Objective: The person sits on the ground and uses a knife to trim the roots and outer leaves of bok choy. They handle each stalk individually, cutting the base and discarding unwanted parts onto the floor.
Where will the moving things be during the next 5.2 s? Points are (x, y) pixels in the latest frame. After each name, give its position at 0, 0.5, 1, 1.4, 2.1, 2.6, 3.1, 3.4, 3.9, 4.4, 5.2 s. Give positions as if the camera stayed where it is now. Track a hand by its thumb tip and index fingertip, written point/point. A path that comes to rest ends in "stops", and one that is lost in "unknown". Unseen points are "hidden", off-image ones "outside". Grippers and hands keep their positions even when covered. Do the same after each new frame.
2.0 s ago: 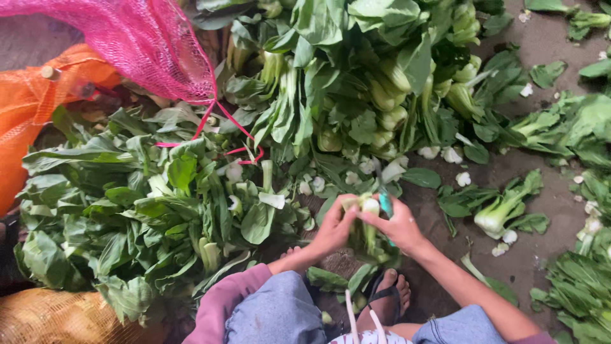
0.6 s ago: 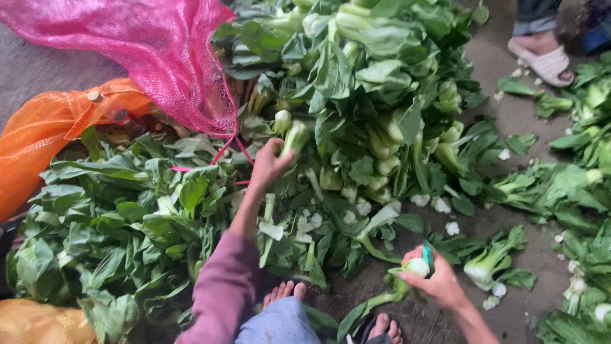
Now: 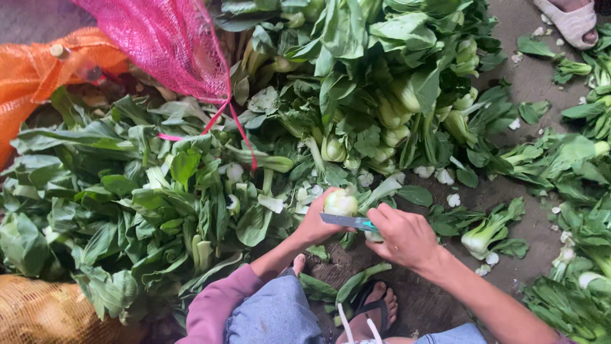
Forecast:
teal-handled knife: (351, 223) (409, 196) (385, 203) (379, 224) (373, 237) (375, 238) (358, 234) (381, 230) (375, 214) outside (481, 189)
small bok choy: (374, 234) (413, 212) (380, 238) (370, 237) (364, 252) (371, 258) (367, 251) (380, 239) (361, 236) outside hidden
bok choy with round base: (341, 204) (341, 212) (345, 222) (340, 231) (350, 239) (354, 246) (363, 235) (369, 228) (345, 237) hidden hidden
slender bok choy: (272, 162) (272, 162) (272, 162) (272, 162) (272, 162) (276, 164) (338, 220) (335, 230) (343, 217) hidden hidden
left hand: (354, 231)/(347, 198) (349, 229)/(346, 200) (343, 206)/(339, 197) (346, 224)/(349, 210) (341, 238)/(345, 222) (277, 168)/(282, 147) (342, 231)/(341, 211) (336, 238)/(339, 226) (339, 231)/(336, 234) (308, 155)/(302, 145) (325, 103)/(319, 91)
right hand: (368, 242)/(375, 219) (397, 221)/(407, 204) (371, 231)/(372, 220) (357, 239)/(359, 225) (353, 257)/(350, 235) (362, 264)/(366, 239) (362, 258)/(371, 234) (373, 249)/(384, 227) (352, 237)/(352, 226) outside (472, 178)/(467, 180)

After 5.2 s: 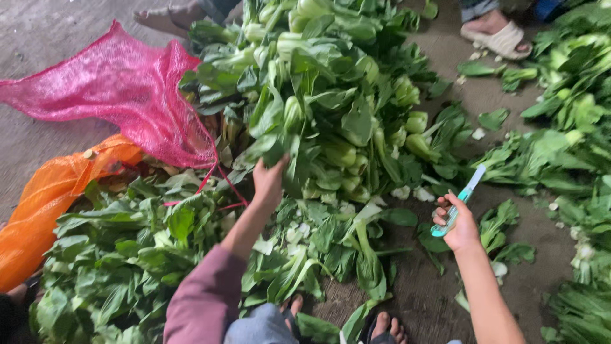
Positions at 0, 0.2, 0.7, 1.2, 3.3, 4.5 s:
teal-handled knife: (461, 198) (444, 208) (423, 232) (382, 259) (562, 309) (365, 255)
leafy bok choy: (284, 126) (280, 181) (270, 203) (269, 215) (274, 203) (337, 264)
plump bok choy: hidden (319, 169) (326, 227) (331, 240) hidden hidden
left hand: (289, 150)/(284, 142) (276, 207)/(275, 200) (296, 226)/(281, 217) (335, 261)/(328, 229) (288, 206)/(268, 194) (348, 286)/(338, 255)
right hand: (449, 189)/(446, 192) (434, 202)/(431, 204) (416, 219)/(410, 219) (377, 262)/(380, 260) (585, 292)/(575, 280) (380, 262)/(385, 270)

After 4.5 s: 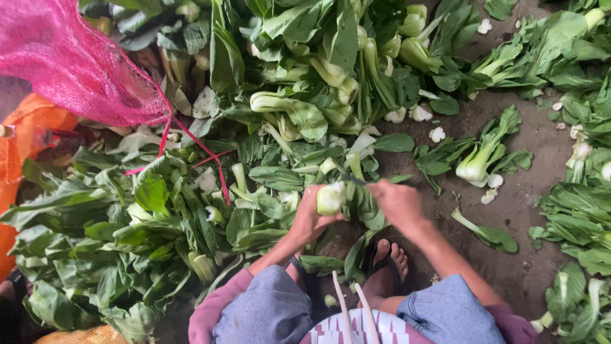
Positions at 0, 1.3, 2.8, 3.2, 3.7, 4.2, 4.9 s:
teal-handled knife: (357, 182) (379, 188) (367, 175) (395, 177) (362, 197) (379, 183) (391, 198)
leafy bok choy: (330, 199) (322, 210) hidden hidden hidden hidden hidden
bok choy with curved stalk: (287, 109) (287, 109) (287, 109) (292, 112) (329, 187) (339, 204) (352, 214)
left hand: (344, 216)/(330, 187) (314, 190)/(321, 182) (287, 194)/(294, 172) (280, 125)/(271, 101) (340, 201)/(335, 176) (347, 210)/(345, 192) (304, 185)/(301, 176)
right hand: (373, 187)/(378, 193) (362, 210)/(368, 199) (352, 184)/(345, 178) (382, 183)/(375, 181) (365, 203)/(380, 200) (386, 186)/(389, 185) (379, 216)/(378, 204)

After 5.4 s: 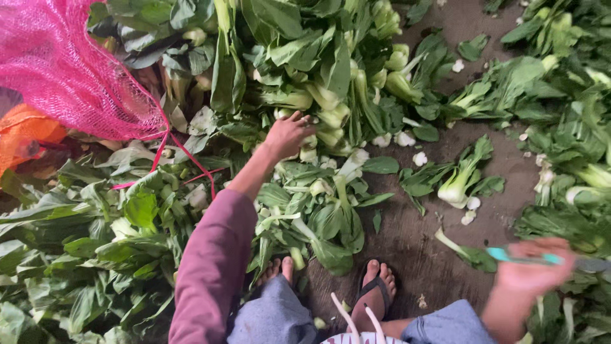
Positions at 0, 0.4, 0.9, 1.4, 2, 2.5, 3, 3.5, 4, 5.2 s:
teal-handled knife: (549, 259) (408, 232) (347, 235) (359, 222) (469, 187) (452, 188) (345, 230) (351, 233) (395, 200) (334, 225)
thick bok choy: (306, 140) (299, 194) (329, 223) (336, 231) (410, 216) (402, 223) (360, 245) (359, 244) (382, 224) hidden
large bok choy: hidden hidden (294, 119) (294, 119) (294, 119) (288, 138) (336, 220) (339, 229) (351, 229) hidden
long bok choy: hidden hidden hidden hidden hidden hidden (281, 191) (281, 191) (281, 191) (321, 211)
left hand: (311, 143)/(324, 124) (296, 210)/(304, 183) (345, 247)/(335, 214) (349, 255)/(337, 224) (315, 235)/(308, 217) (291, 146)/(274, 118) (338, 248)/(329, 202) (340, 255)/(334, 223) (323, 207)/(329, 203) (329, 231)/(324, 201)
right hand: (569, 252)/(555, 245) (401, 231)/(392, 226) (363, 228)/(368, 229) (377, 216)/(383, 236) (438, 214)/(430, 193) (438, 207)/(425, 197) (354, 255)/(360, 226) (356, 252)/(361, 224) (384, 225)/(370, 216) (343, 231)/(358, 229)

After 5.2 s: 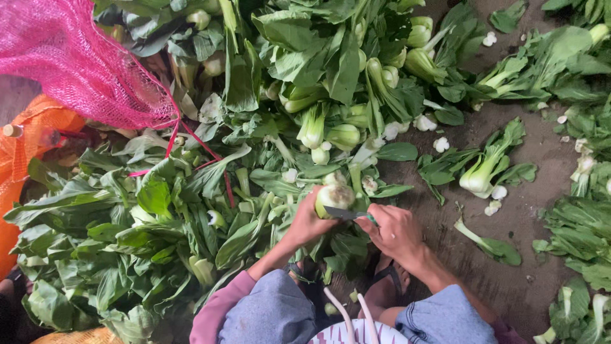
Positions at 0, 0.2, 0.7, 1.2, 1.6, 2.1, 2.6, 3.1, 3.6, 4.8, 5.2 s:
teal-handled knife: (347, 214) (345, 212) (397, 193) (498, 182) (496, 176) (385, 205) (362, 202) (376, 205) outside (366, 216) (390, 202)
long bok choy: (334, 200) (338, 202) (335, 208) (432, 205) (440, 211) (397, 223) (375, 216) (355, 242) hidden hidden hidden
small pale bok choy: (311, 129) (311, 129) (311, 129) (311, 129) (318, 130) (346, 188) (351, 201) (358, 233) hidden hidden hidden
left hand: (343, 220)/(338, 188) (338, 219)/(336, 190) (348, 228)/(335, 191) (306, 202)/(286, 185) (315, 142)/(324, 115) (360, 213)/(354, 184) (363, 229)/(355, 205) (341, 222)/(350, 201) (280, 181)/(274, 167) (359, 223)/(356, 204) (365, 226)/(360, 195)
right hand: (357, 221)/(374, 218) (355, 217)/(372, 218) (390, 198)/(394, 195) (485, 209)/(464, 196) (495, 211)/(464, 183) (385, 235)/(397, 204) (364, 227)/(379, 196) (355, 237)/(355, 217) outside (377, 219)/(393, 216) (381, 214)/(381, 207)

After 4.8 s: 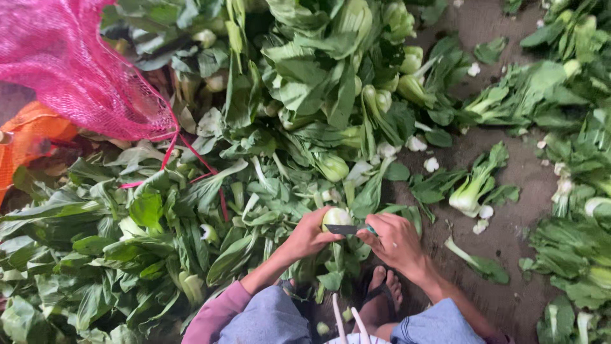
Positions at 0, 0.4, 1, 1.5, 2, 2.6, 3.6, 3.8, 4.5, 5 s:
teal-handled knife: (349, 229) (372, 216) (431, 216) (372, 234) (365, 228) (406, 216) (363, 225) (352, 233) (388, 213) (599, 255)
slim bok choy with white base: (337, 221) (349, 221) (415, 247) (398, 254) (388, 245) (400, 240) (391, 246) (377, 249) (385, 247) (445, 235)
bok choy with wide base: hidden hidden hidden (349, 217) (345, 223) (369, 237) (333, 204) (340, 216) (347, 226) (510, 258)
left hand: (342, 237)/(340, 218) (348, 240)/(344, 209) (344, 144)/(357, 124) (351, 245)/(352, 200) (344, 242)/(347, 213) (339, 223)/(334, 217) (337, 230)/(338, 192) (352, 243)/(346, 209) (341, 223)/(349, 206) (310, 230)/(296, 208)
right hand: (360, 232)/(375, 230) (364, 229)/(365, 221) (411, 259)/(405, 229) (371, 258)/(385, 236) (367, 248)/(378, 227) (391, 238)/(388, 233) (369, 256)/(379, 225) (366, 261)/(374, 232) (364, 251)/(367, 235) (535, 252)/(534, 241)

